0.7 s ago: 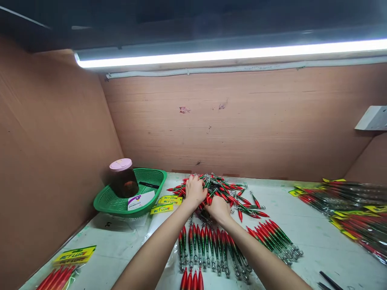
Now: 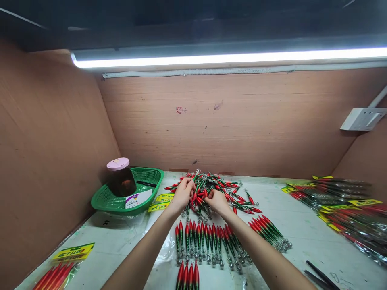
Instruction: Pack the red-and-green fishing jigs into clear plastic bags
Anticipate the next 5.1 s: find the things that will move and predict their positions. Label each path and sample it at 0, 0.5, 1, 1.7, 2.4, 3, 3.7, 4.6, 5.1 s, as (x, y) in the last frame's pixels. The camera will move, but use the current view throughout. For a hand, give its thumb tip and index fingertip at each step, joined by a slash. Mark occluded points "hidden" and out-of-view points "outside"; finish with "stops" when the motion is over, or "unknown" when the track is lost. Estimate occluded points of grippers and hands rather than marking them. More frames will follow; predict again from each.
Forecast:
red-and-green fishing jig: (193, 184) (191, 202) (193, 209) (211, 242) outside outside stops
red-and-green fishing jig: (207, 196) (207, 195) (221, 205) (230, 232) outside outside stops
red-and-green fishing jig: hidden hidden hidden hidden hidden hidden (239, 187) (234, 219) (232, 267)
red-and-green fishing jig: hidden hidden hidden hidden (249, 198) (249, 198) (255, 191) (291, 224) (283, 261)
left hand: (196, 179)/(197, 182) (184, 201)/(181, 192) (190, 208)/(189, 190) (208, 234)/(210, 209) (200, 281)/(209, 268) (218, 213)/(221, 211) (243, 203)/(241, 200) (242, 222)/(232, 210) (234, 271)/(225, 248)
right hand: (205, 198)/(208, 197) (205, 194)/(208, 194) (221, 205)/(219, 200) (232, 229)/(219, 205) outside/(217, 285) (251, 196)/(253, 197) (253, 191)/(255, 192) (297, 221)/(276, 208) (289, 253)/(264, 231)

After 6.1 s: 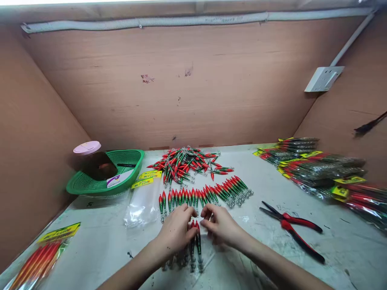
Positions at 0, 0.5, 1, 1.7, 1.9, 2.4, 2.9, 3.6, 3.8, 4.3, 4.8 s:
red-and-black pliers: (285, 221) (285, 221) (285, 221) (285, 221) (285, 221) (285, 221) (277, 220) (256, 263) (244, 269) (241, 270) (238, 270)
red-and-green fishing jig: hidden hidden (218, 161) (201, 178) (200, 188) (197, 208) (188, 207) (198, 224) (198, 228) (201, 232) (201, 233)
red-and-green fishing jig: hidden hidden hidden (221, 160) (222, 167) (213, 218) (190, 247) hidden hidden hidden hidden
left hand: (194, 226)/(196, 218) (226, 172)/(225, 170) (219, 162)/(220, 160) (201, 170)/(196, 169) (203, 181)/(199, 178) (198, 197)/(194, 194) (192, 197)/(192, 196) (206, 212)/(197, 210) (209, 219)/(198, 214) (213, 225)/(201, 219) (212, 224)/(206, 220)
right hand: (205, 215)/(204, 213) (220, 164)/(220, 162) (217, 169)/(217, 167) (215, 160)/(216, 159) (216, 165)/(219, 167) (210, 220)/(215, 213) (264, 217)/(274, 219) (266, 281)/(266, 286) (255, 289)/outside (252, 287)/outside (251, 286)/outside

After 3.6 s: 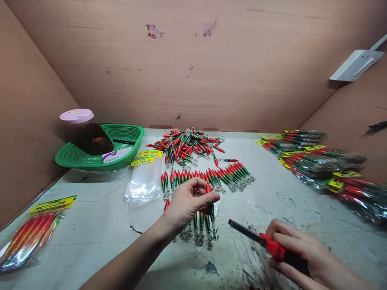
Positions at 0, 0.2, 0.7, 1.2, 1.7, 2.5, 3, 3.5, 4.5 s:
red-and-black pliers: (272, 246) (261, 251) (258, 252) (256, 252) (256, 253) (263, 254) (262, 254) (261, 254) (261, 251)
red-and-green fishing jig: (211, 206) (212, 210) (214, 214) (214, 215) (215, 215) (215, 214) (214, 214) (214, 217) (213, 212)
left hand: (222, 196)/(209, 192) (226, 202)/(210, 196) (230, 208)/(213, 201) (229, 208)/(217, 203) (226, 206)/(223, 205) (231, 208)/(223, 205) (231, 208)/(220, 205) (234, 214)/(220, 207) (230, 207)/(218, 202)
right hand: (274, 260)/(273, 263) (264, 266)/(261, 269) (262, 265)/(259, 268) (261, 264)/(264, 275) (258, 267)/(263, 276) (266, 272)/(268, 274) (264, 269)/(263, 269) (270, 274)/(255, 249) (262, 263)/(256, 259)

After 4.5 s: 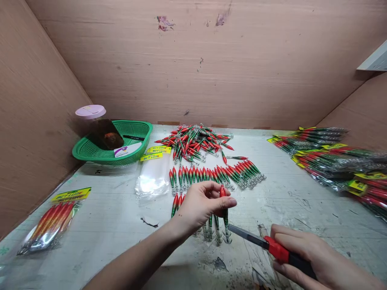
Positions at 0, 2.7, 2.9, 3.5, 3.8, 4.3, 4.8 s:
red-and-black pliers: (277, 250) hidden hidden (338, 237) (321, 203) (328, 195) (328, 195)
red-and-green fishing jig: (224, 208) (245, 216) (245, 217) (231, 206) (223, 226) (219, 208) (219, 208)
left hand: (243, 204)/(229, 199) (260, 222)/(258, 216) (258, 221)/(259, 219) (237, 206)/(247, 213) (232, 223)/(234, 231) (218, 162)/(222, 163) (229, 156)/(230, 159)

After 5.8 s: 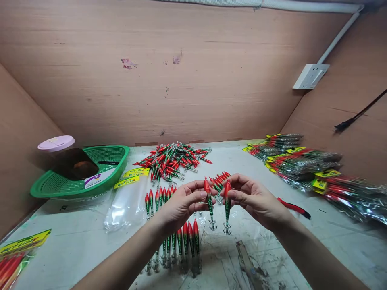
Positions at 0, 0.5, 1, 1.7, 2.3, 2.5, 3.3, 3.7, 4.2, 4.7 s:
red-and-black pliers: (284, 205) (284, 205) (284, 205) (284, 205) (284, 205) (284, 205) (282, 204) (277, 272) (270, 264) (269, 262)
red-and-green fishing jig: (209, 200) (206, 234) (203, 244) hidden hidden hidden hidden hidden hidden hidden
red-and-green fishing jig: (227, 202) (216, 232) (208, 242) (213, 245) (216, 245) (216, 247) (210, 233) (212, 238) (211, 244) (212, 246)
left hand: (210, 193)/(211, 188) (207, 228)/(210, 213) (199, 233)/(202, 229) (213, 230)/(215, 234) (219, 230)/(216, 233) (214, 233)/(216, 239) (219, 237)/(225, 238) (223, 242)/(226, 235) (220, 248)/(225, 238) (219, 250)/(223, 240)
right hand: (229, 193)/(228, 188) (206, 225)/(213, 219) (200, 226)/(208, 222) (216, 225)/(223, 227) (221, 220)/(224, 229) (247, 205)/(252, 212) (284, 213)/(281, 213) outside (269, 289)/outside (269, 287)/outside

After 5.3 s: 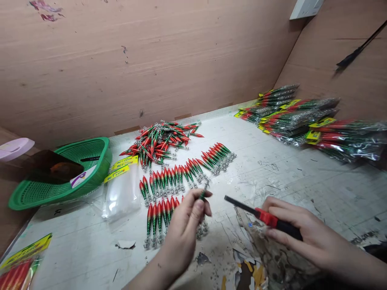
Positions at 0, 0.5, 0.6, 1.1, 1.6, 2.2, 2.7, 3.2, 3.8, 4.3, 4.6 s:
red-and-black pliers: (267, 217) (271, 166) stops
red-and-green fishing jig: (202, 197) (210, 218) (209, 215) (208, 203) (208, 203) (208, 203) (208, 203) (208, 203) (208, 203) hidden hidden
red-and-green fishing jig: hidden hidden hidden hidden (175, 124) (170, 124) (179, 130) (205, 180) (204, 186) (203, 190) (205, 200)
red-and-green fishing jig: hidden hidden hidden (197, 131) (218, 124) (226, 115) (222, 145) (213, 176) (214, 180) (210, 189) (210, 195)
red-and-green fishing jig: hidden hidden hidden hidden (198, 127) (210, 127) (226, 139) stops
red-and-green fishing jig: hidden hidden hidden hidden (204, 133) (221, 129) (224, 134) (229, 143) stops
left hand: (204, 200)/(213, 199) (215, 215)/(217, 218) (209, 206)/(216, 206) (193, 139)/(191, 137) (177, 118)/(178, 118) (173, 115)/(174, 115) (177, 122)/(176, 121) (205, 168)/(207, 158) (203, 173)/(206, 163) (205, 177)/(205, 172) (208, 184)/(208, 181)
right hand: (267, 229)/(267, 234) (269, 173)/(274, 172) (264, 168)/(269, 164) (194, 135)/(195, 131) (214, 122)/(218, 125) (223, 114)/(227, 115) (223, 136)/(226, 135) (214, 168)/(212, 164) (214, 171)/(213, 166) (207, 181)/(205, 174) (207, 188)/(210, 180)

